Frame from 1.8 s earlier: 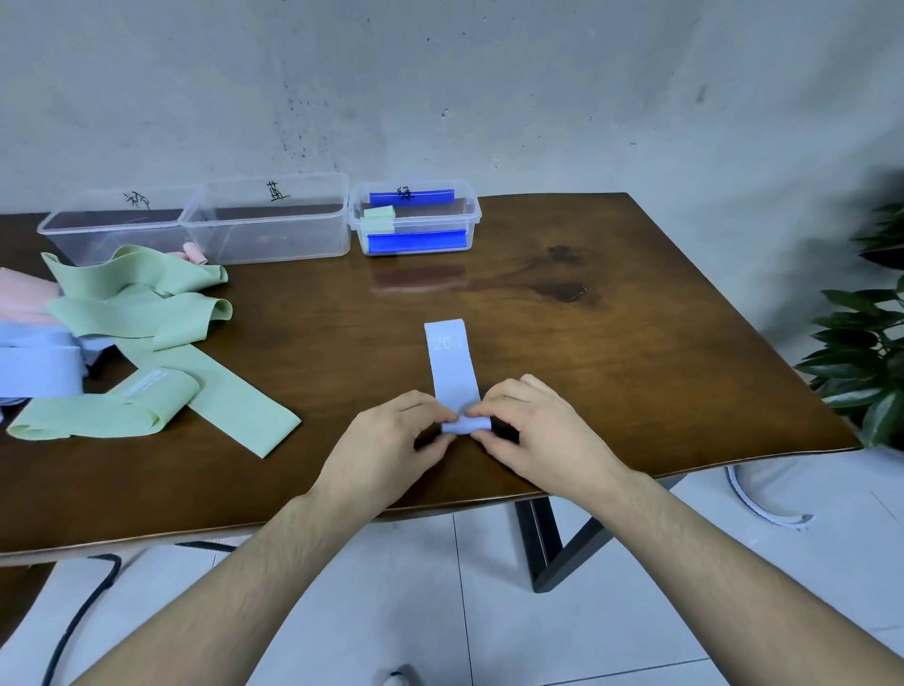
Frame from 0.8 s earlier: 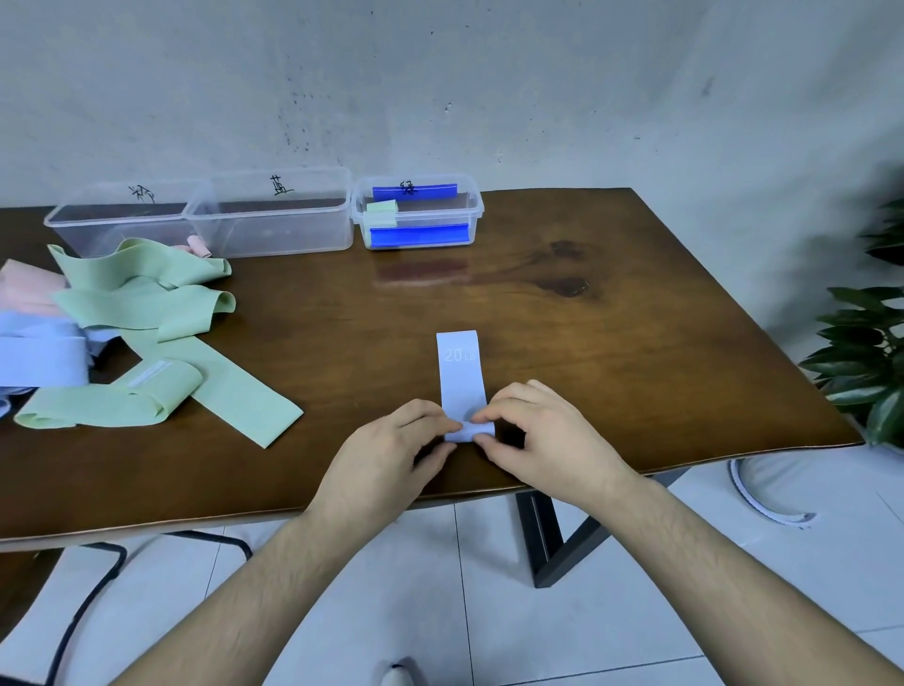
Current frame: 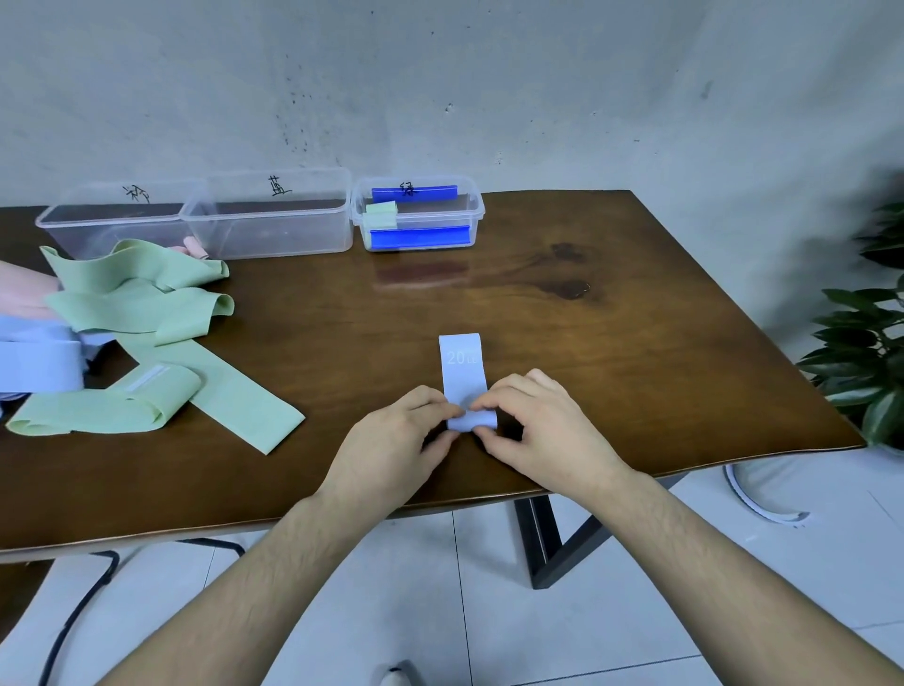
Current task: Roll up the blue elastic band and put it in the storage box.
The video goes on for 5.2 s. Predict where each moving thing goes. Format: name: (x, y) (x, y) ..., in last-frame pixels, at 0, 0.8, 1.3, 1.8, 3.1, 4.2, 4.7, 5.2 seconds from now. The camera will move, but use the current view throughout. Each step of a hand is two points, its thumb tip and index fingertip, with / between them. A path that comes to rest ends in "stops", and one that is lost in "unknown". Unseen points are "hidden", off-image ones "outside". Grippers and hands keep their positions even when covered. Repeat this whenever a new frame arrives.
light blue elastic band: (465, 390) (465, 383) (465, 388) (471, 413) (469, 399) (468, 388) (467, 382) (467, 375)
left hand: (452, 432)/(458, 413) (450, 425)/(457, 406) (453, 423)/(460, 402) (459, 456)/(462, 433) (455, 420)/(462, 399) (446, 394)/(456, 377) (445, 395)/(452, 378) (450, 378)/(458, 358)
right hand: (477, 427)/(470, 409) (477, 412)/(469, 392) (481, 418)/(468, 396) (488, 445)/(478, 424) (483, 425)/(473, 404) (482, 405)/(472, 382) (480, 394)/(469, 373) (477, 382)/(465, 361)

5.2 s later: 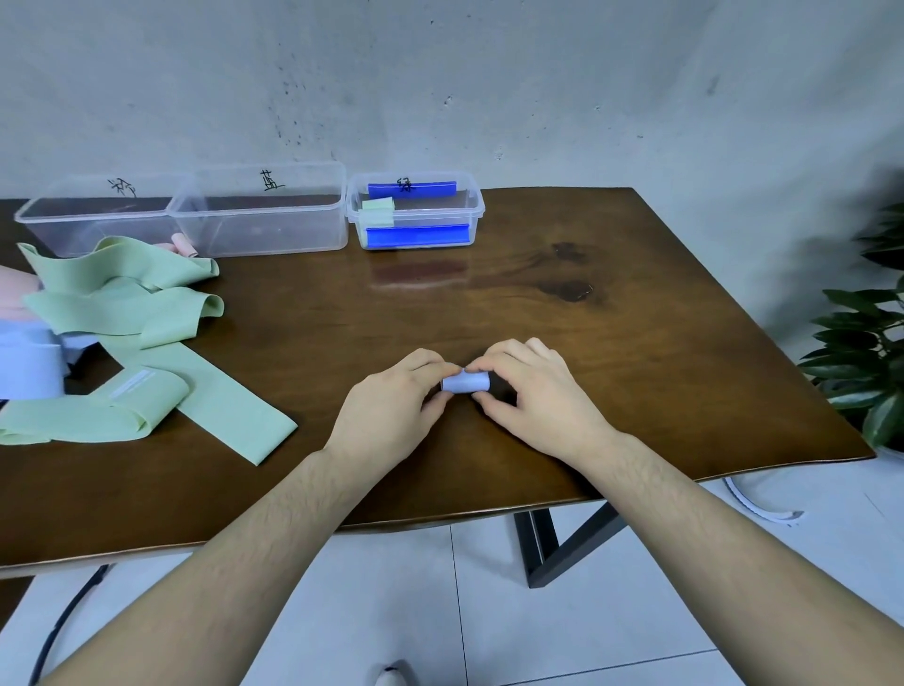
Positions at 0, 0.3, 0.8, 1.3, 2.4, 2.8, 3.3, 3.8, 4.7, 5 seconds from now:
light blue elastic band: (466, 382) (464, 376) (463, 359) (439, 332) (374, 259) (380, 210) (305, 189) (214, 161) (221, 210) (225, 214)
left hand: (449, 385)/(457, 364) (448, 386)/(456, 364) (453, 363)/(454, 337) (423, 324)/(431, 311) (366, 248)/(392, 254) (371, 202)/(370, 200) (297, 192)/(293, 180) (208, 169)/(213, 157) (187, 170)/(189, 166) (189, 170)/(189, 170)
right hand: (477, 390)/(464, 368) (475, 377)/(464, 355) (471, 369)/(464, 343) (450, 333)/(441, 314) (363, 270)/(369, 251) (362, 228)/(375, 208) (310, 208)/(300, 181) (217, 174)/(217, 155) (228, 219)/(228, 201) (228, 216)/(238, 208)

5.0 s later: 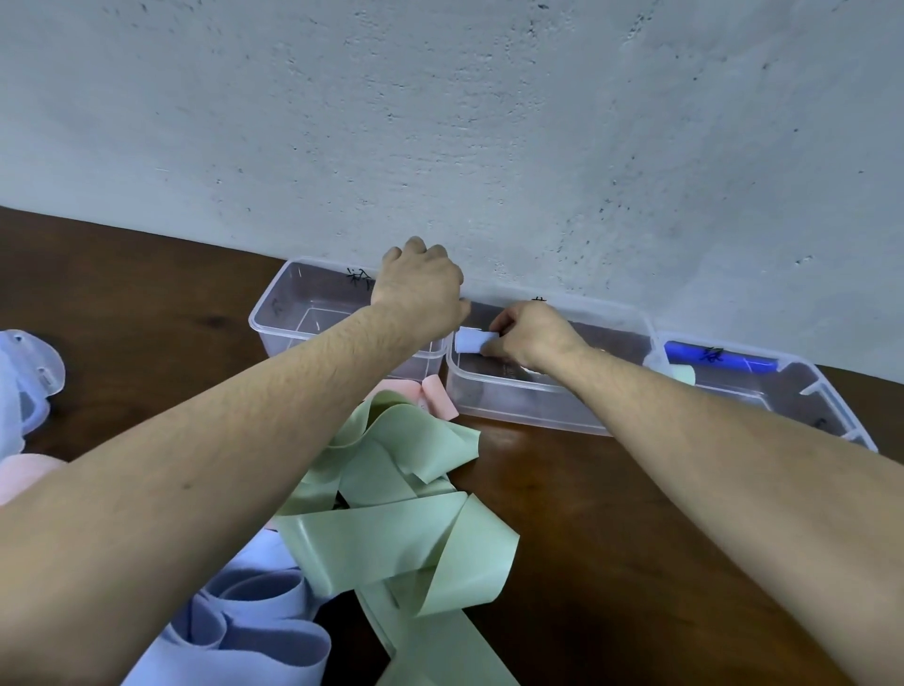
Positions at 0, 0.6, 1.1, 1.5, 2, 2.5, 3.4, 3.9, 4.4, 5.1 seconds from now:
light blue elastic band: (247, 655) (247, 655) (247, 655) (247, 655) (247, 655) (247, 655) (247, 655) (247, 655) (247, 655) (280, 665)
left hand: (464, 290)/(450, 280) (461, 290)/(450, 280) (463, 292)/(451, 279) (464, 293)/(452, 281) (464, 292)/(452, 279) (462, 294)/(450, 283) (478, 285)/(460, 273) (487, 295)/(485, 292) (496, 488)/(484, 466) (324, 661)/(292, 675)
right hand: (481, 348)/(491, 336) (490, 335)/(491, 332) (476, 356)/(484, 332) (491, 330)/(493, 316) (496, 324)/(494, 312) (490, 329)/(492, 314) (491, 332)/(492, 317) (505, 317)/(506, 318) (509, 475)/(531, 495) (371, 625)/(385, 614)

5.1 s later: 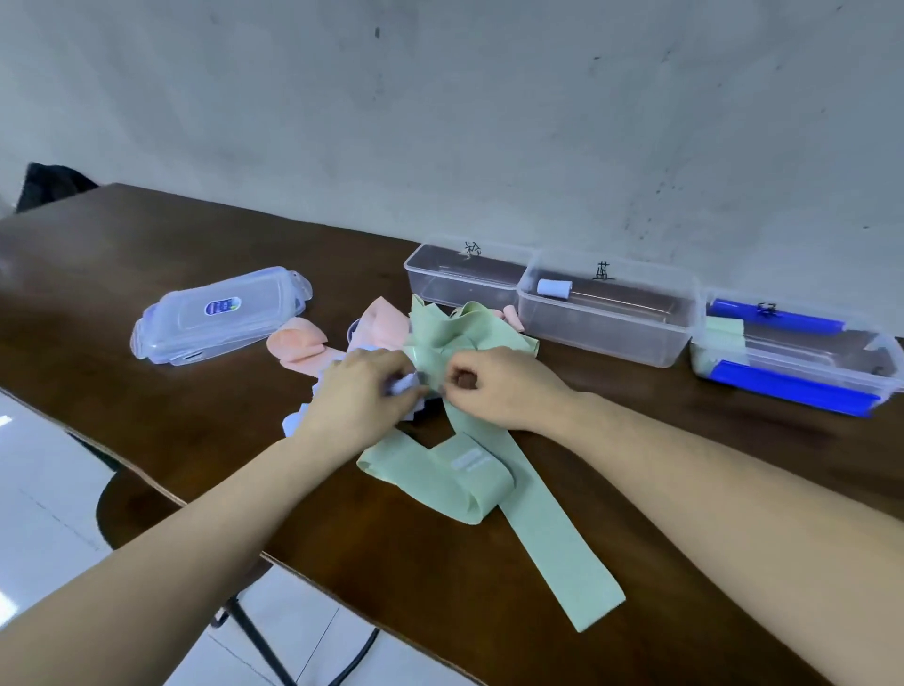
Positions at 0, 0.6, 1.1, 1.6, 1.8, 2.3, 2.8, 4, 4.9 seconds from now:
light blue elastic band: (403, 386) (496, 451) (790, 596) outside outside outside (794, 575) (878, 652) (866, 667)
left hand: (422, 386)/(408, 391) (562, 339)/(557, 354) outside outside outside (896, 464)/(877, 446) (763, 439)/(763, 420) outside outside
right hand: (447, 385)/(455, 389) (573, 384)/(553, 369) (875, 519)/(873, 437) outside outside outside (804, 530)/(813, 509) outside outside

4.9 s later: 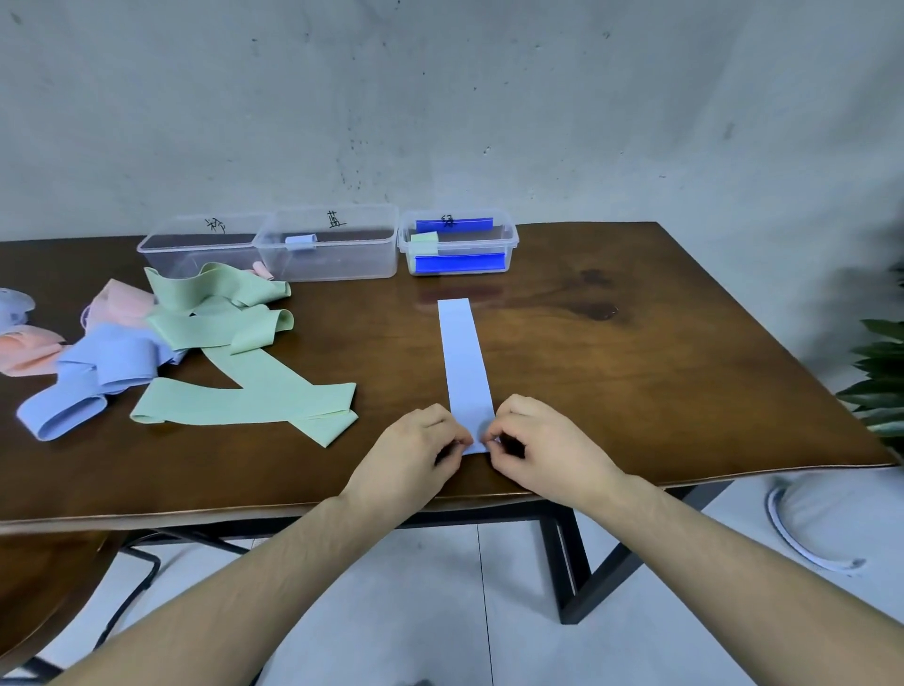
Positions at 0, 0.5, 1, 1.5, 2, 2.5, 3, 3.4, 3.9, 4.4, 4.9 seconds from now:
left hand: (461, 445)/(472, 442) (465, 453)/(468, 445) (469, 445)/(475, 440) (464, 433)/(469, 434) (462, 446)/(469, 438) (461, 431)/(468, 430) (465, 432)/(470, 428) (460, 431)/(472, 422) (465, 436)/(467, 423) (461, 419)/(468, 411) (459, 425)/(468, 416)
right hand: (491, 445)/(484, 447) (491, 441)/(479, 440) (486, 445)/(476, 439) (487, 432)/(480, 436) (486, 435)/(479, 433) (485, 431)/(479, 426) (487, 424)/(480, 425) (480, 427)/(474, 420) (480, 424)/(470, 411) stops

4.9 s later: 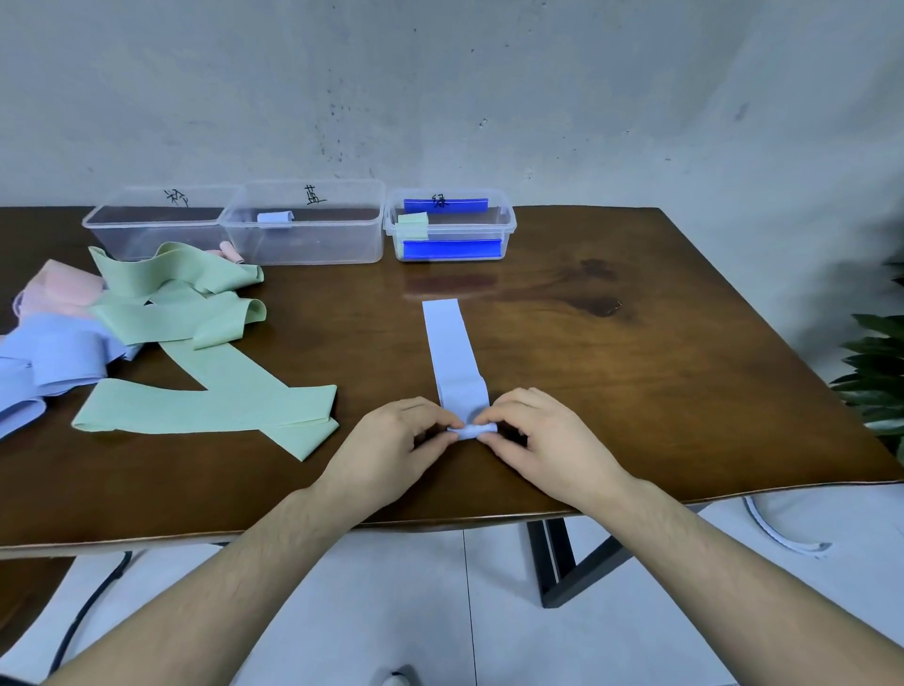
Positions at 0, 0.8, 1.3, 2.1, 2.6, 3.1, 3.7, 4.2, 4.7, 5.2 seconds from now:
light blue elastic band: (456, 375) (454, 371) (452, 370) (451, 363) (449, 358) (449, 356) (455, 383) (454, 379) (453, 375) (453, 370)
left hand: (452, 436)/(462, 426) (453, 436)/(459, 421) (454, 431)/(458, 412) (451, 417)/(458, 395) (450, 394)/(455, 382) (451, 400)/(458, 379) (457, 436)/(453, 418) (452, 418)/(454, 405) (455, 418)/(455, 399) (453, 412)/(453, 392)
right hand: (482, 433)/(472, 421) (474, 426)/(462, 401) (472, 415)/(463, 403) (475, 408)/(463, 392) (471, 403)/(461, 383) (476, 398)/(458, 382) (479, 421)/(467, 409) (475, 420)/(460, 399) (473, 411)/(459, 395) (471, 404)/(457, 385)

